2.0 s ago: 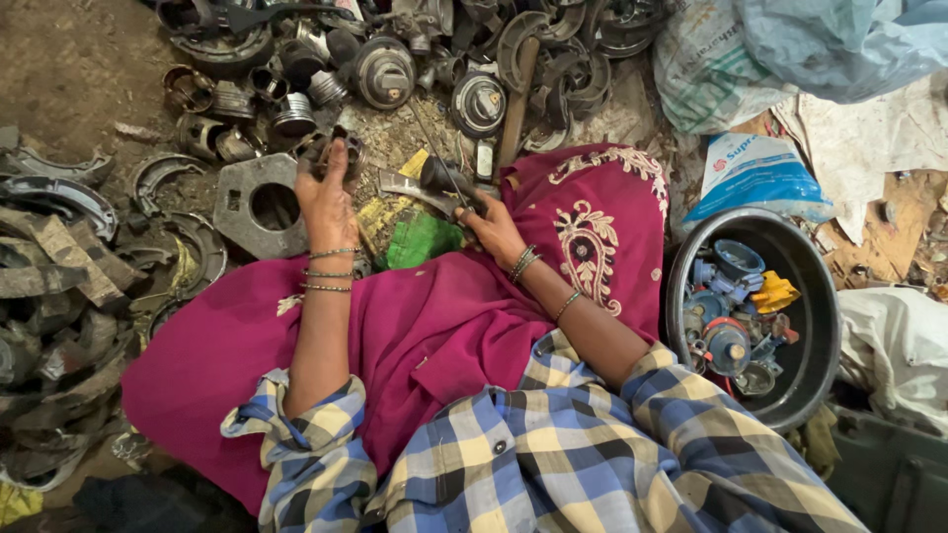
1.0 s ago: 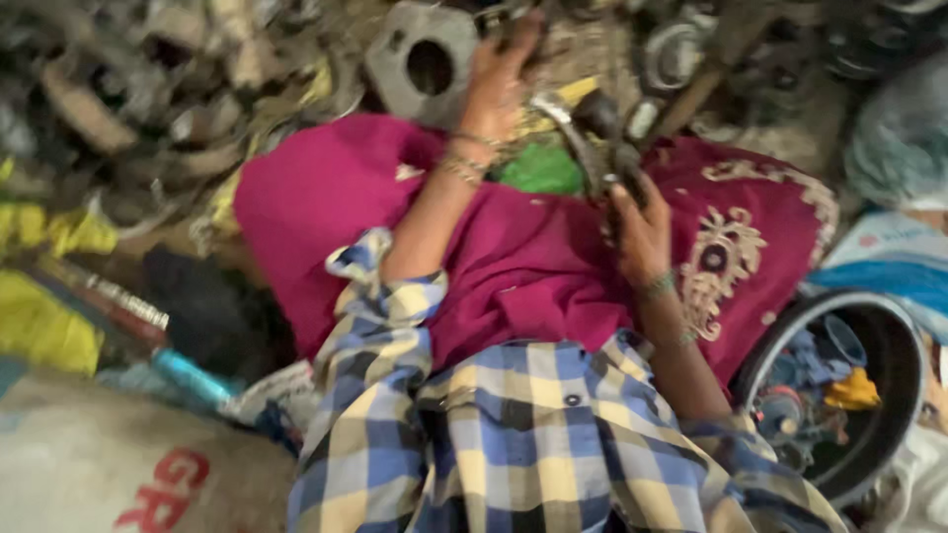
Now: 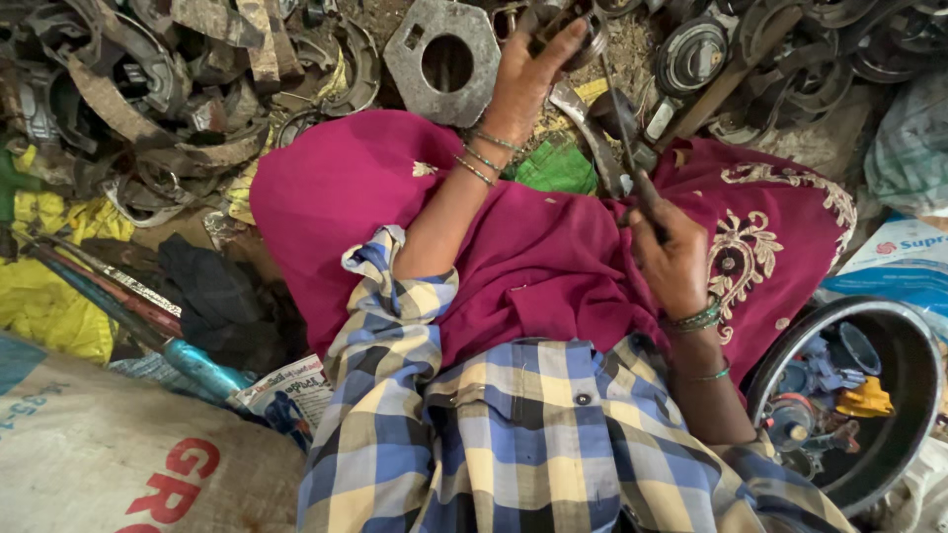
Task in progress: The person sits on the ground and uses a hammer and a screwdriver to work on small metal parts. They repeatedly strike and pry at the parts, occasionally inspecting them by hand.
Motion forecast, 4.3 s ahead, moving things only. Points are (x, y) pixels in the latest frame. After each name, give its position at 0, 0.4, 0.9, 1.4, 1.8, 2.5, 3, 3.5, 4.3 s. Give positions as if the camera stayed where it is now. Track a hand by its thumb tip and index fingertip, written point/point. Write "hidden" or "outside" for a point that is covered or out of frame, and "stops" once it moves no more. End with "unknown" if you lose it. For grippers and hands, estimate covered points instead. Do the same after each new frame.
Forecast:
long screwdriver with dark handle: (630, 152) (621, 157) (617, 155) (648, 146) (619, 157) (615, 154) (614, 155) (635, 154) (638, 153)
left hand: (570, 40)/(572, 18) (551, 26)/(558, 3) (559, 34)/(560, 3) (572, 46)/(576, 30) (557, 32)/(562, 15) (563, 32)/(562, 15) (568, 38)/(561, 21) (569, 34)/(564, 24) (572, 40)/(567, 27)
right hand: (636, 213)/(638, 186) (639, 236)/(638, 193) (632, 234)/(634, 190) (647, 209)/(650, 170) (636, 233)/(635, 190) (631, 234)/(632, 190) (621, 230)/(621, 196) (642, 229)/(645, 187) (652, 230)/(652, 188)

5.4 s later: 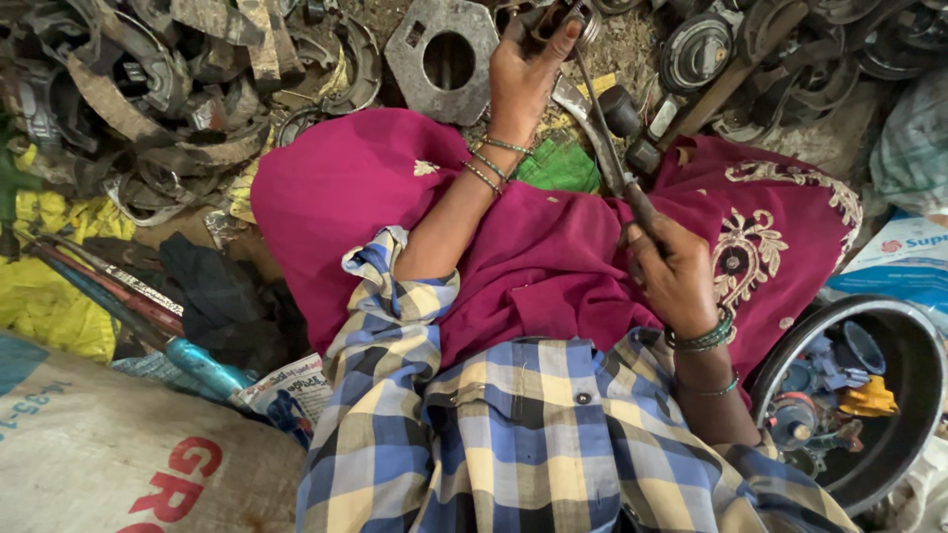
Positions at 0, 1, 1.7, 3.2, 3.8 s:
long screwdriver with dark handle: (616, 157) (624, 154) (632, 152) (644, 155) (636, 158)
right hand: (630, 229)/(626, 240) (634, 232)/(637, 190) (642, 227)/(639, 198) (657, 237)/(660, 192) (651, 237)/(649, 192)

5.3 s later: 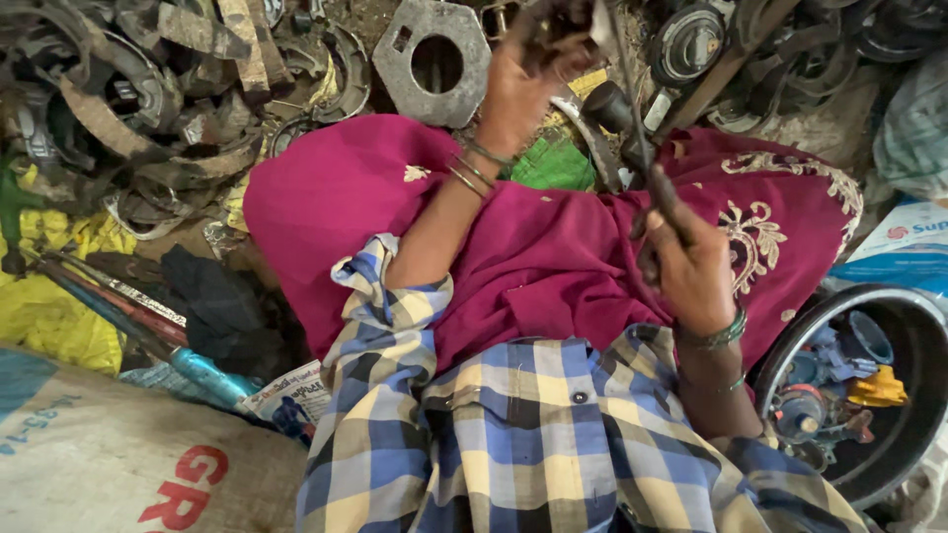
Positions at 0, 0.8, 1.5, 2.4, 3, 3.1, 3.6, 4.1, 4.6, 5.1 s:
small grooved metal piston: (575, 27) (562, 15) (564, 17) (540, 15) (573, 42) (546, 22) (534, 17) (555, 20) (558, 27) (579, 95)
long screwdriver with dark handle: (643, 141) (619, 159) (626, 156) (611, 144) (619, 117) (640, 106) (619, 135) (631, 128) (696, 66) hidden
left hand: (576, 61)/(564, 4) (560, 41)/(549, 0) (562, 43)/(554, 7) (551, 41)/outside (582, 67)/(562, 16) (568, 44)/(551, 5) (541, 28)/(537, 8) (557, 41)/(547, 7) (549, 43)/(543, 9) (591, 116)/(579, 65)
right hand: (653, 219)/(651, 175) (645, 242)/(637, 200) (649, 237)/(645, 192) (629, 219)/(623, 178) (622, 155)/(606, 153) (640, 152)/(633, 128) (642, 210)/(637, 166) (645, 202)/(642, 158) (671, 97)/(702, 58) (588, 124)/(585, 89)

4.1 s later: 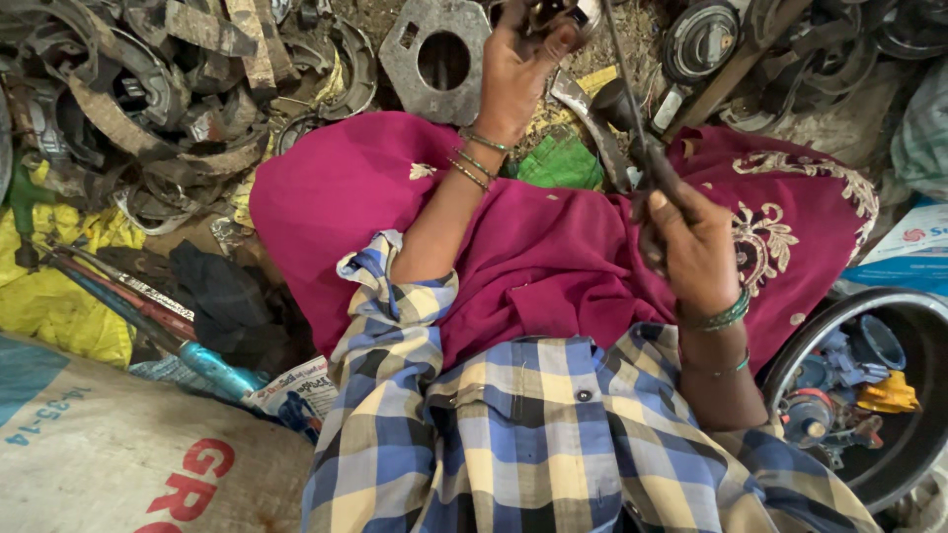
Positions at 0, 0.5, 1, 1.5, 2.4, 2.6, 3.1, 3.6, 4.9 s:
small grooved metal piston: (564, 15) (568, 21) (588, 91) (584, 102) (590, 109) (586, 111) (590, 113) (595, 118) (605, 101)
long screwdriver with dark handle: (640, 126) (709, 61) hidden hidden hidden hidden hidden hidden hidden
left hand: (567, 37)/(557, 1) (558, 37)/(552, 3) (600, 113)/(588, 60) (595, 126)/(593, 71) (590, 143)/(603, 74) (589, 140)/(597, 72) (592, 146)/(602, 76) (592, 150)/(610, 88) (603, 119)/(591, 101)
right hand: (653, 201)/(651, 156) (683, 93)/(716, 53) (597, 120)/(595, 85) (584, 132)/(604, 76) (597, 144)/(615, 79) (593, 146)/(610, 80) (593, 149)/(615, 80) (614, 141)/(606, 81) (608, 141)/(629, 77)

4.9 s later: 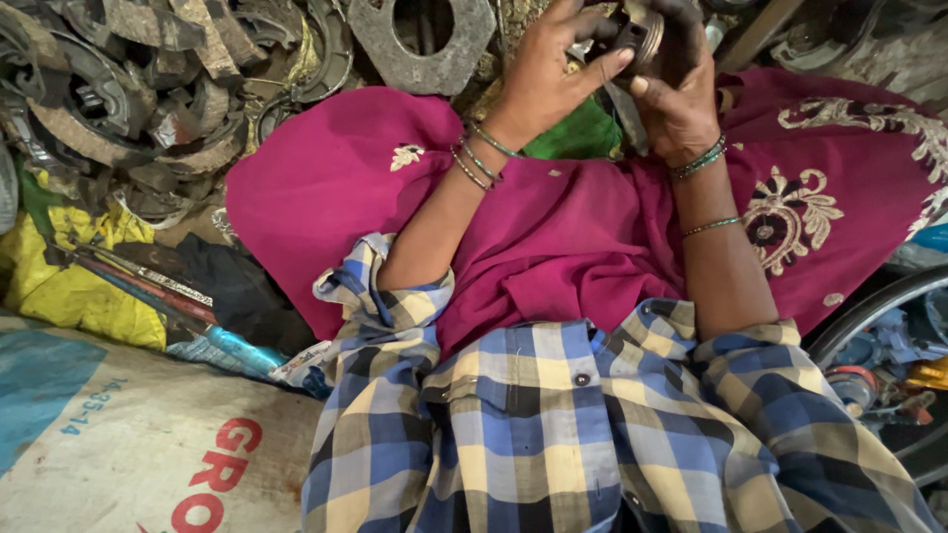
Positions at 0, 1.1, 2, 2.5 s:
small grooved metal piston: (631, 34) (629, 32) (605, 15) outside
left hand: (628, 58)/(616, 34) (625, 56)/outside (619, 49)/outside (627, 33)/outside
right hand: (634, 85)/outside (608, 72)/(659, 12) (672, 15)/outside outside

